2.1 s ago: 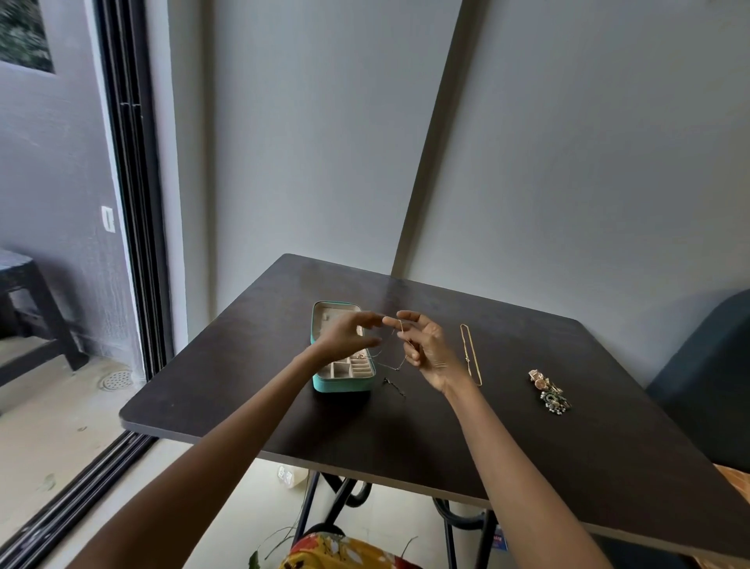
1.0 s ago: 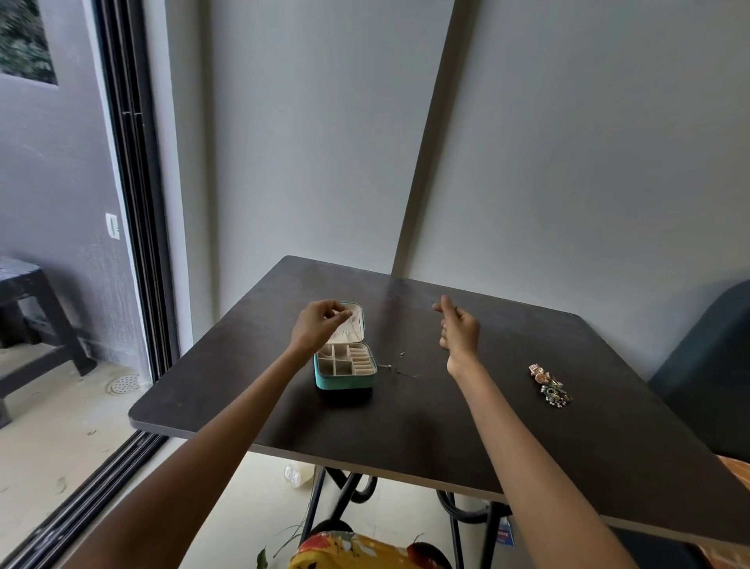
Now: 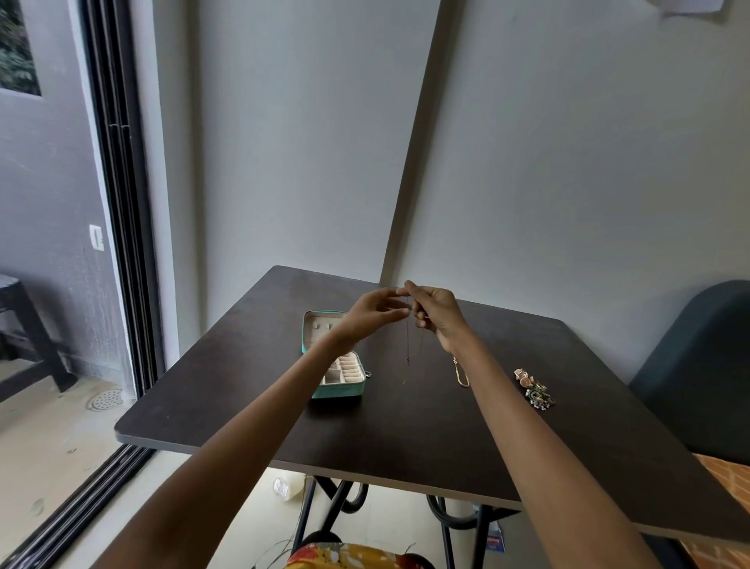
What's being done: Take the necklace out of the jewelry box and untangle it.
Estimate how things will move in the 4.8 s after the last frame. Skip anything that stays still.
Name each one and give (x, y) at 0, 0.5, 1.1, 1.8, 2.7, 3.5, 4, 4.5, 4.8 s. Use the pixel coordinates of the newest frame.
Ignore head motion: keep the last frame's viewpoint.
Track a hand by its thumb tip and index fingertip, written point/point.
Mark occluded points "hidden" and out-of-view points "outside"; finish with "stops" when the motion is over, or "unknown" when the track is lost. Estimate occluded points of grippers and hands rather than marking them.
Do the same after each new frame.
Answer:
thin silver pendant necklace: (409, 331) (433, 312) (418, 342) (419, 354) (420, 353) (418, 357) (418, 361) (418, 360) (428, 351)
left hand: (406, 315)/(409, 297) (420, 321)/(411, 352) (406, 327)/(414, 329) (409, 329)/(419, 333) (408, 323)/(417, 325) (402, 331)/(413, 329) (403, 331)/(410, 329) stops
right hand: (407, 283)/(398, 293) (446, 281)/(439, 290) (431, 359)/(425, 355) (442, 373)/(426, 355) (446, 369)/(430, 366) (425, 374)/(430, 375) (426, 374)/(432, 372) (429, 381)/(433, 383) (445, 362)/(446, 366)

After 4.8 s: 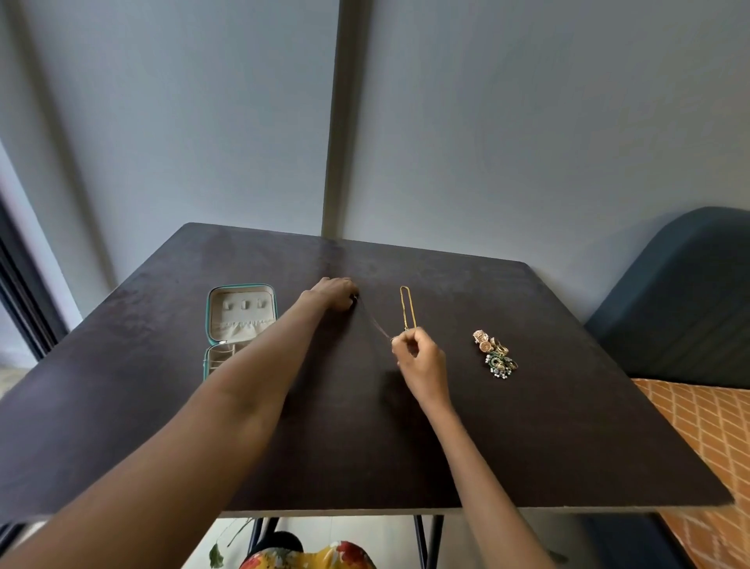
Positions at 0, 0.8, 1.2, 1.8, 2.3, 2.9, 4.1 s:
thin silver pendant necklace: (376, 323) (368, 287) (385, 302) (386, 314) (371, 309) (380, 331) (384, 343)
left hand: (347, 299)/(354, 297) (327, 283)/(353, 281) (381, 260)/(386, 256) (372, 255)/(376, 257) (391, 273)/(392, 273) (387, 290)/(388, 292) (388, 306)/(384, 313)
right hand: (394, 339)/(395, 345) (398, 238)/(397, 246) (393, 236)/(388, 247) (407, 236)/(399, 251) (402, 245)/(396, 258) (407, 286)/(406, 288) (397, 301)/(393, 303)

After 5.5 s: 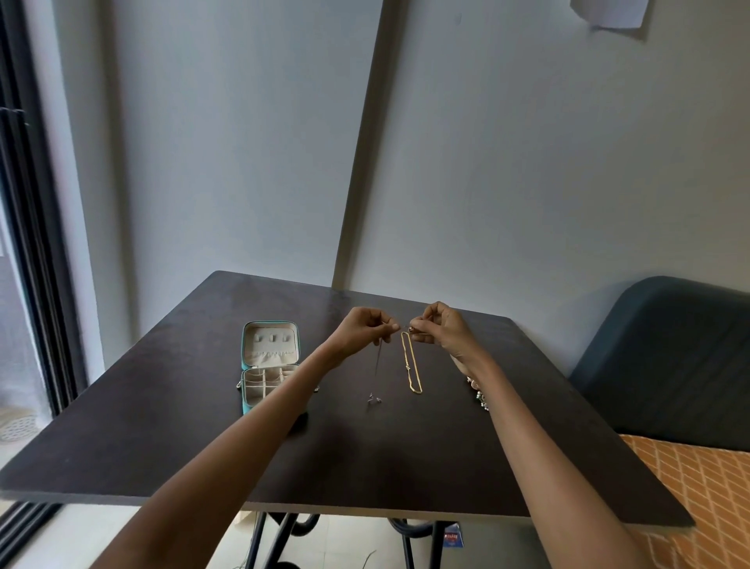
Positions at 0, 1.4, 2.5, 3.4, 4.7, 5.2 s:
thin silver pendant necklace: (376, 368) (377, 389) (376, 397) stops
left hand: (398, 329)/(396, 333) (390, 364)/(386, 368) (385, 380)/(386, 383) (385, 388)/(383, 387) (377, 377)/(374, 381) (377, 376)/(375, 384)
right hand: (413, 323)/(421, 320) (392, 365)/(399, 357) (388, 384)/(403, 377) (391, 392)/(404, 383) (384, 387)/(380, 389) (382, 386)/(379, 387)

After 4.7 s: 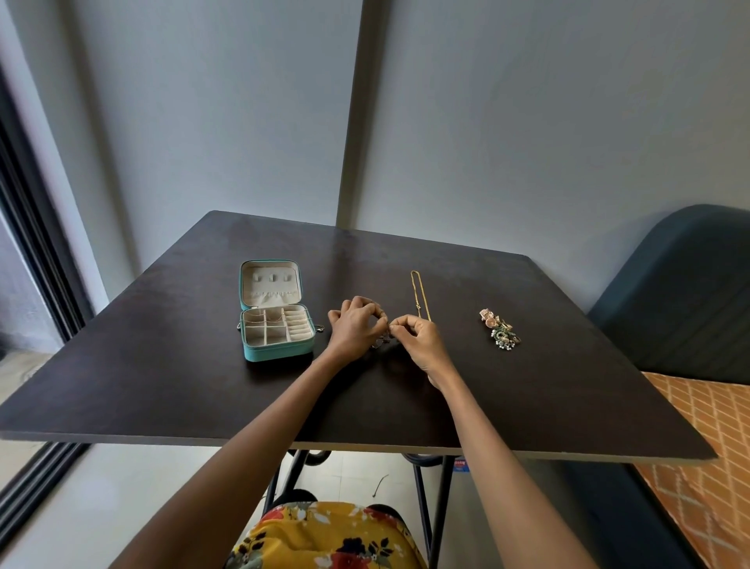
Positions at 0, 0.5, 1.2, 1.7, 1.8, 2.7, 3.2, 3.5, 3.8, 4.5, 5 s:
right hand: (392, 326)/(387, 328) (389, 325)/(386, 326) (393, 324)/(389, 325) (392, 331)/(391, 329) (393, 330)/(391, 331) (391, 336)/(393, 334) (389, 326)/(386, 332) (387, 321)/(381, 329) (389, 320)/(388, 328) (386, 327)/(386, 325) (379, 334)/(382, 330)

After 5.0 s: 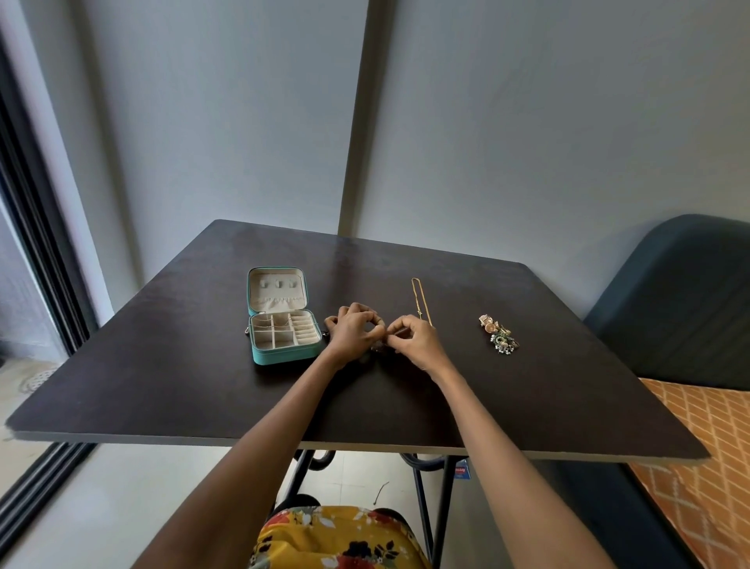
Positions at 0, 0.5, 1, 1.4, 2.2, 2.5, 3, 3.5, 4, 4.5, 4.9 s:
left hand: (383, 323)/(381, 329) (383, 323)/(381, 331) (379, 321)/(381, 329) (381, 321)/(381, 328) (379, 321)/(380, 328) (378, 320)/(379, 327) (379, 320)/(380, 328) (381, 318)/(381, 325) (388, 328)/(390, 329) (371, 313)/(378, 321) (378, 319)/(385, 328)
right hand: (382, 339)/(386, 335) (388, 330)/(386, 328) (396, 326)/(394, 333) (385, 331)/(384, 328) (389, 327)/(387, 328) (385, 328)/(385, 326) (382, 328)/(384, 325) (390, 326)/(386, 329) stops

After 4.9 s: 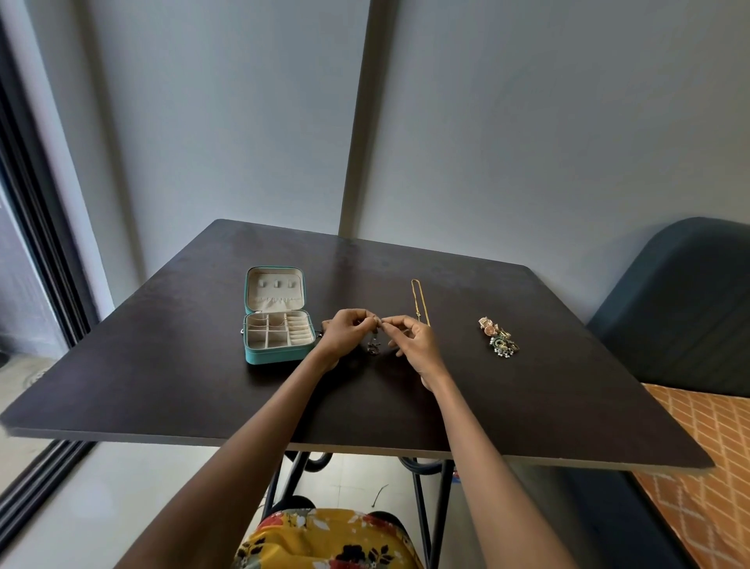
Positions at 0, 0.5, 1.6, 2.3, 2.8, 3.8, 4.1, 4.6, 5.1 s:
thin silver pendant necklace: (374, 340) (376, 343) (376, 306) (373, 297) (405, 288) (400, 291) (406, 266) (401, 236) (413, 261)
left hand: (374, 320)/(381, 329) (380, 321)/(383, 331) (338, 256)/(333, 282) (345, 260)/(347, 266) (373, 301)/(373, 316) (369, 272)/(357, 295) (369, 241)/(367, 256) (349, 174)/(363, 188) (369, 237)/(353, 262)
right hand: (383, 325)/(380, 323) (387, 329)/(383, 332) (433, 311)/(439, 322) (421, 316)/(415, 322) (441, 268)/(440, 267) (439, 299)/(448, 297) (443, 282)/(439, 269) (441, 281)/(445, 277) (464, 277)/(476, 280)

